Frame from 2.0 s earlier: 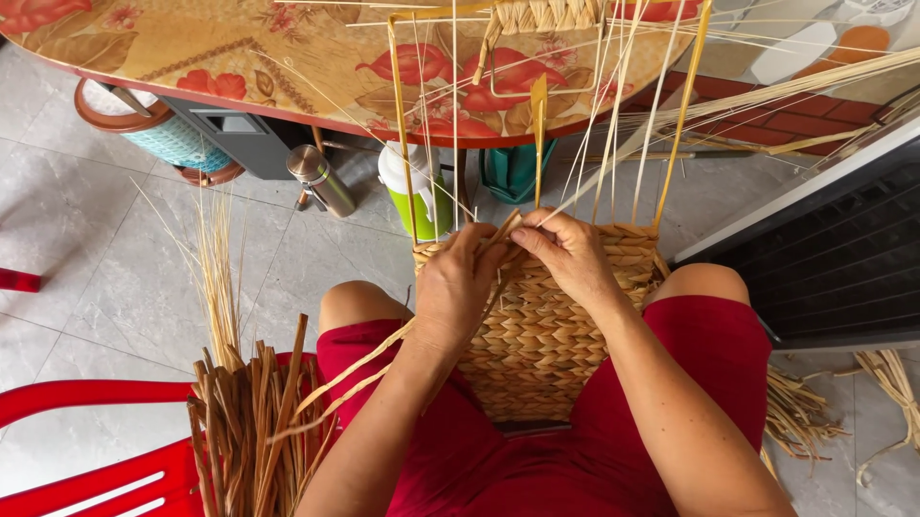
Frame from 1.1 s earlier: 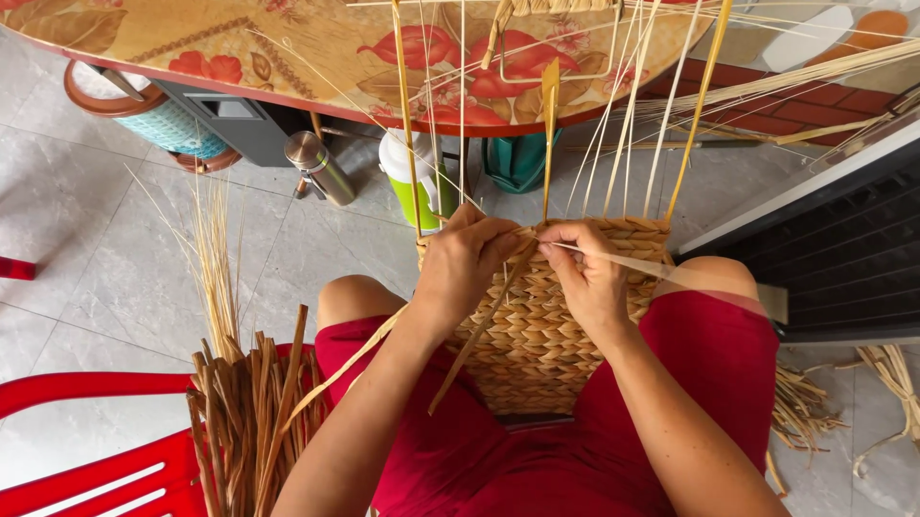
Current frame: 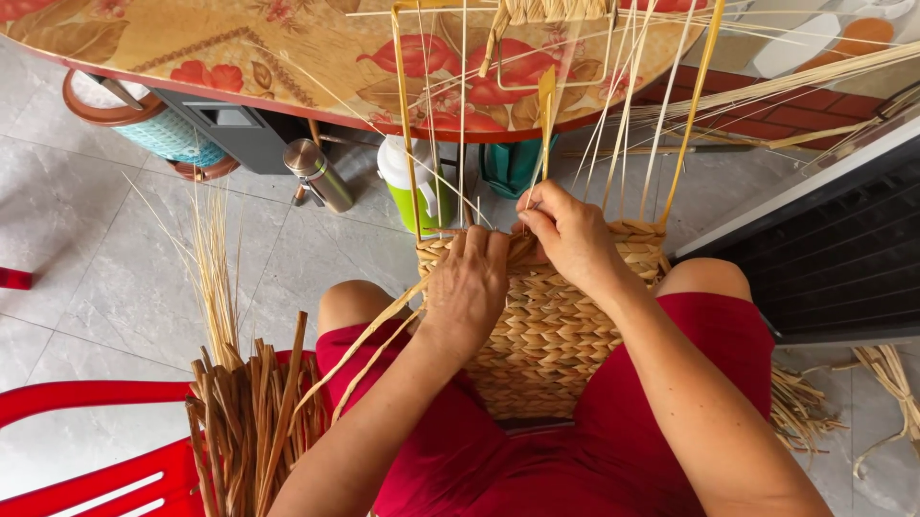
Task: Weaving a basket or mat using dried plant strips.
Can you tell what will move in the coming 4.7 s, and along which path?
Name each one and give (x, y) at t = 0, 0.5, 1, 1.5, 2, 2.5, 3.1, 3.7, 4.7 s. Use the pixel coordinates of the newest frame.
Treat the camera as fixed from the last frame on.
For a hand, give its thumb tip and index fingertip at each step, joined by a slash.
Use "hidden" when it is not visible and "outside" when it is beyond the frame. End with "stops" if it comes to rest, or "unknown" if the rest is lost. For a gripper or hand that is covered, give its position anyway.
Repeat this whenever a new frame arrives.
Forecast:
pair of twisted tan plant strips: (377, 330) (440, 225) (456, 153) (479, 186) (445, 221) (463, 284) (407, 252) (405, 234) (453, 211)
left hand: (494, 264)/(492, 251) (476, 219)/(458, 213) (490, 232)/(480, 229) (505, 245)/(500, 235) (510, 244)/(518, 196) (463, 240)/(448, 238) (498, 267)/(490, 238) (470, 240)/(454, 233) (488, 267)/(474, 264)
right hand: (524, 211)/(527, 206) (503, 227)/(504, 219) (513, 219)/(519, 214) (523, 215)/(520, 209) (505, 222)/(504, 226) (500, 227)/(495, 222) (502, 222)/(501, 220) (485, 239)/(479, 227) (486, 231)/(485, 220)

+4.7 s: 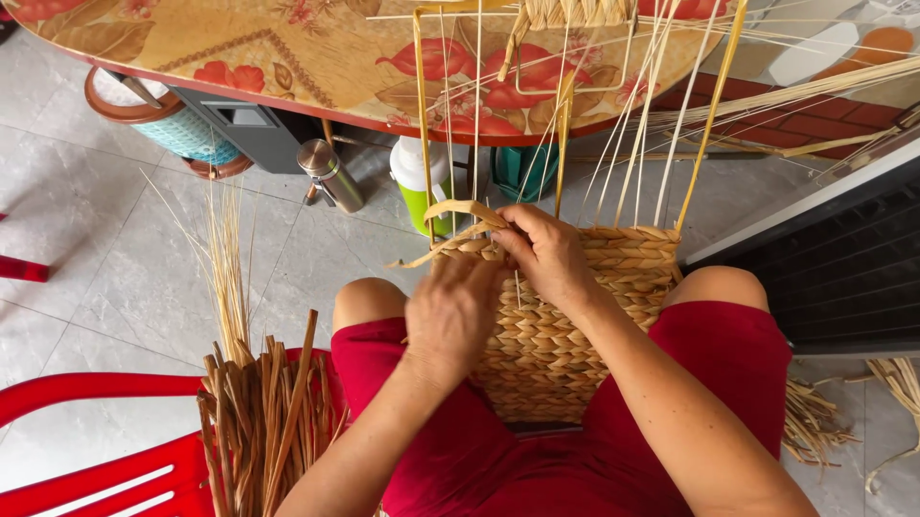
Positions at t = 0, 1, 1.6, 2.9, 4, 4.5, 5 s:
thin pale reed stick: hidden hidden hidden hidden outside outside (726, 30)
pair of twisted tan plant strips: (463, 213) (454, 207) (470, 301) (482, 291) (480, 293) stops
left hand: (497, 269)/(483, 266) (494, 239)/(482, 243) (463, 249)/(446, 239) (471, 245)/(467, 234) (469, 247)/(466, 234) (464, 244)/(461, 231) (460, 246)/(459, 233)
right hand: (494, 233)/(494, 222) (508, 220)/(503, 218) (489, 235)/(492, 227) (619, 148)/(607, 144) outside unknown

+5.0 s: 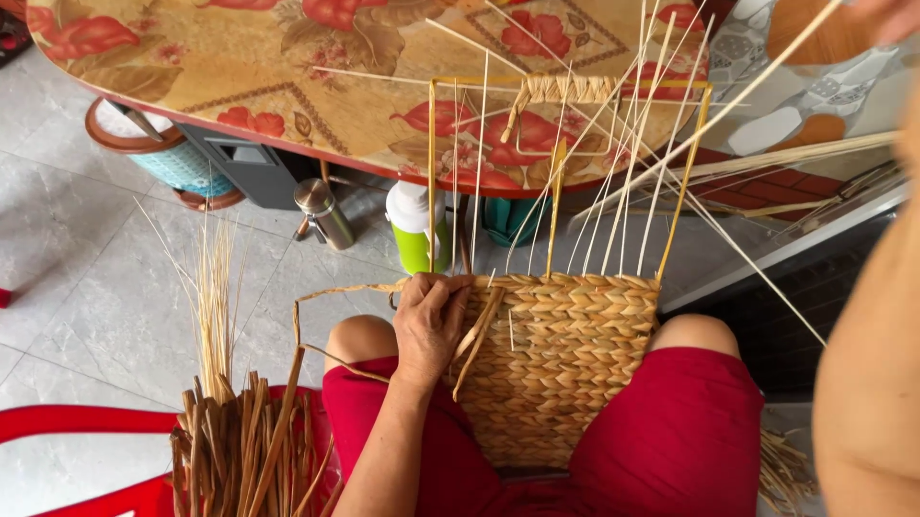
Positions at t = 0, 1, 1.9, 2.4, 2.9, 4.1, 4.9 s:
thin pale reed stick: (714, 119) (538, 171) (532, 164) (496, 161) (521, 163) (454, 157) (495, 158)
pair of twisted tan plant strips: (476, 336) (491, 313) (479, 306) (481, 291) (457, 280) (443, 261) (422, 273)
left hand: (465, 289)/(465, 277) (521, 324)/(504, 323) (513, 317)/(484, 291) (496, 298)/(479, 256) (467, 282)/(463, 268) (461, 271)/(444, 235) (454, 286)/(447, 278)
right hand: (853, 26)/(837, 47) (568, 68)/(609, 14) (506, 211)/(503, 213) (486, 235)/(480, 234) (472, 287)/(470, 266) (478, 265)/(468, 261) (499, 246)/(494, 233)

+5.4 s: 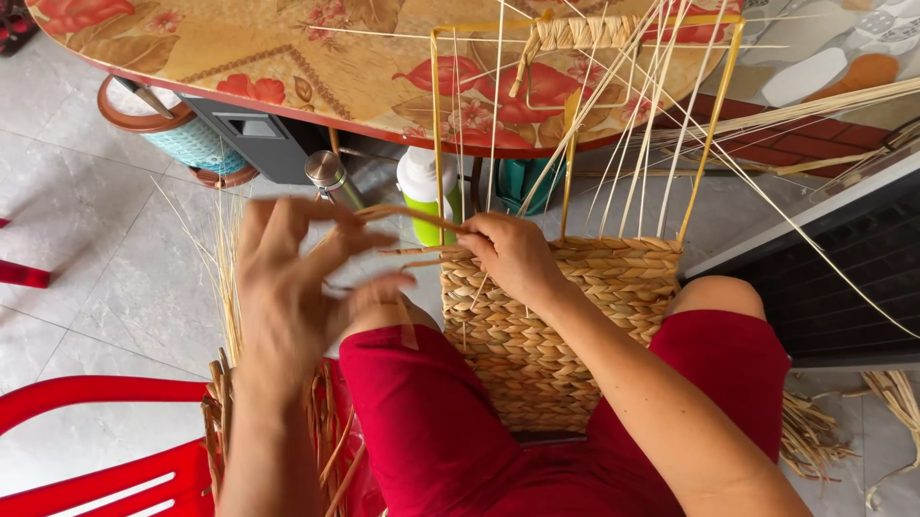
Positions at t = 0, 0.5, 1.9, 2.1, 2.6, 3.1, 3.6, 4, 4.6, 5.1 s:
long flat tan plant strip: (291, 398) (291, 398) (291, 398) (291, 398) (291, 398) (301, 390) (306, 386) (272, 353) (313, 288) (318, 288)
pair of twisted tan plant strips: (410, 215) (423, 196) (434, 251) (438, 230) (440, 266) (421, 235) (417, 232) (418, 232) hidden hidden
left hand: (415, 268)/(396, 231) (449, 199)/(449, 195) (439, 251)/(431, 243) (427, 240)/(423, 240) (429, 209)/(457, 206) (289, 256)/(293, 249) (329, 342)/(314, 344) (283, 287)/(285, 280) (435, 232)/(428, 225) (444, 234)/(441, 227)
right hand: (462, 242)/(463, 240) (475, 228)/(476, 222) (447, 252)/(446, 238) (457, 236)/(460, 232) (455, 226)/(459, 226) (454, 232)/(453, 222) (454, 231)/(452, 220) (456, 230)/(453, 217) (456, 229)/(455, 212) (463, 228)/(455, 208)

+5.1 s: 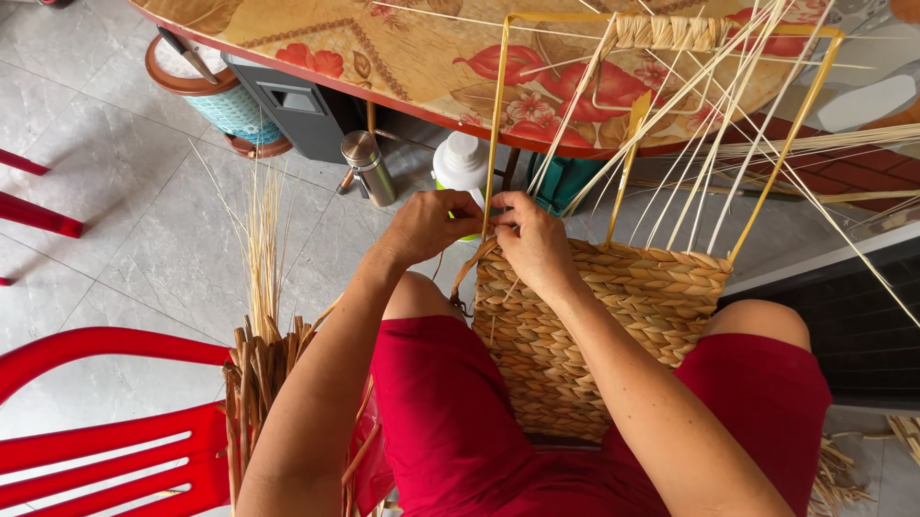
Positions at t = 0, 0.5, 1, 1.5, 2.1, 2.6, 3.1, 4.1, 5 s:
long flat tan plant strip: (371, 273) (378, 259) (378, 243) (390, 237) (383, 245) (384, 256) (398, 250) (474, 328) (662, 188)
left hand: (480, 229)/(477, 222) (460, 240)/(451, 223) (489, 323)/(476, 315) (472, 254)/(487, 246) (477, 230)/(480, 220) (483, 248)/(500, 225) (466, 221)/(492, 228) (503, 237)/(506, 218) (504, 231)/(496, 221)
right hand: (500, 225)/(494, 203) (503, 208)/(496, 193) (453, 227)/(461, 235) (454, 223)/(458, 221) (489, 226)/(480, 209) (505, 232)/(520, 195) (502, 233)/(513, 198) (521, 435)/(507, 441) (617, 236)/(600, 218)

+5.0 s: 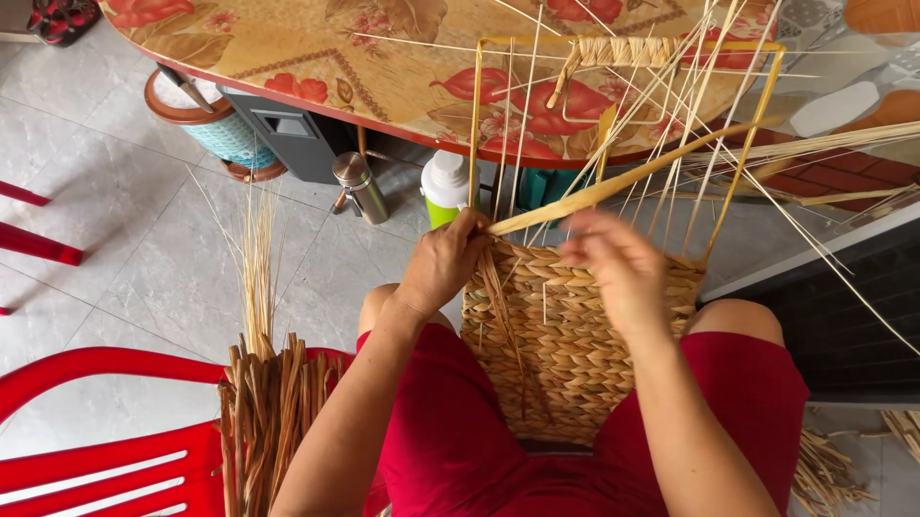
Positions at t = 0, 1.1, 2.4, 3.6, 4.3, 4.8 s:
long flat tan plant strip: (611, 185) (665, 253) (658, 263) (643, 253) (679, 258) (675, 267)
long thin cream reed: (752, 181) (752, 181) (731, 166) hidden (666, 14) (666, 14)
left hand: (488, 236)/(480, 227) (498, 241)/(500, 237) (494, 231)/(489, 231) (495, 229)/(495, 216) stops
right hand: (593, 236)/(577, 220) (503, 257)/(507, 232) (738, 160)/(710, 174) unknown

